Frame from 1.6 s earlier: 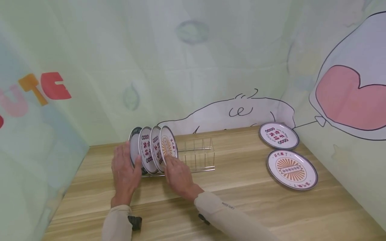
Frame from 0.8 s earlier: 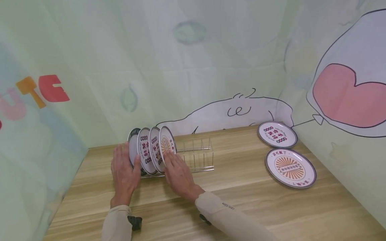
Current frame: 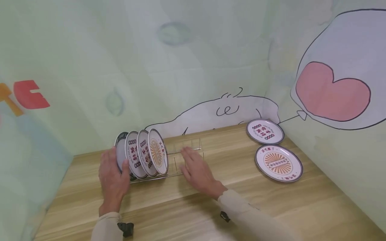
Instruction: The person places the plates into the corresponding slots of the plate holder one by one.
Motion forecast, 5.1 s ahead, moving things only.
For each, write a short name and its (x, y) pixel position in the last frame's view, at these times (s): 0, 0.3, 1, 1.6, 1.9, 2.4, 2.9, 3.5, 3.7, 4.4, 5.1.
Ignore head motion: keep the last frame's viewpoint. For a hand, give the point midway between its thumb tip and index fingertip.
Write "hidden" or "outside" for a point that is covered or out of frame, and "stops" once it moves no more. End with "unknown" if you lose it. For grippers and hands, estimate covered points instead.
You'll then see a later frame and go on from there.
white plate with orange sunburst: (279, 163) (279, 163) (279, 163) (278, 164) (278, 163) (269, 154) (239, 138) (175, 125) (167, 126) (165, 140) (168, 147)
right hand: (175, 156) (221, 149) (254, 166) (257, 171) (259, 169) (250, 158) (225, 147) (167, 134) (159, 134) (153, 145) (155, 153)

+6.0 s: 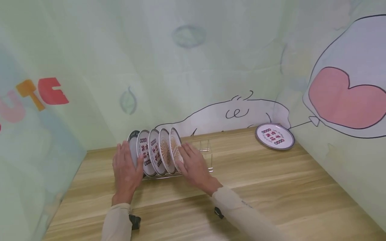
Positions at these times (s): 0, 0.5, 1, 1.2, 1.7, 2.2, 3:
white plate with red characters: (275, 137) (275, 137) (275, 136) (274, 136) (275, 136) (275, 137) (241, 125)
right hand: (172, 152) (234, 136) (256, 142) (255, 142) (257, 143) (261, 147) (233, 139)

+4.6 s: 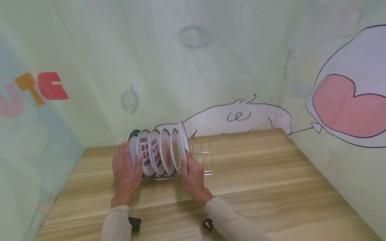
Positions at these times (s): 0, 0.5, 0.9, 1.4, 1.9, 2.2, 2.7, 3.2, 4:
white plate with red characters: (185, 141) (186, 149) (186, 149) (186, 149) (187, 151) (187, 151) (187, 151) (187, 151) (189, 158)
left hand: (127, 148) (127, 148) (128, 148) (128, 148) (127, 148) (127, 147) (131, 143) (134, 142) (135, 138)
right hand: (176, 153) (176, 157) (174, 157) (174, 160) (179, 148) (188, 140) (188, 145) (188, 147) (192, 158)

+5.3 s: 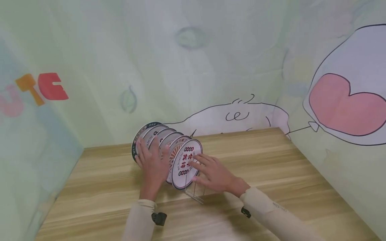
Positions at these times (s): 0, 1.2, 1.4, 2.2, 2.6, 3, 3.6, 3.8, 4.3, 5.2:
white plate with orange sunburst: (177, 157) (183, 156) (184, 156) (185, 154) (186, 155) (187, 155) (188, 151) stops
metal wire plate rack: (175, 170) (181, 172) (181, 172) (183, 172) (184, 173) (185, 173) (186, 168) stops
white plate with orange sunburst: (171, 152) (177, 150) (179, 150) (181, 148) (184, 149) (185, 148) (186, 144) stops
left hand: (155, 140) (167, 142) (166, 141) unknown
right hand: (184, 169) (182, 175) (180, 178) (176, 186) (171, 189) (172, 188) unknown

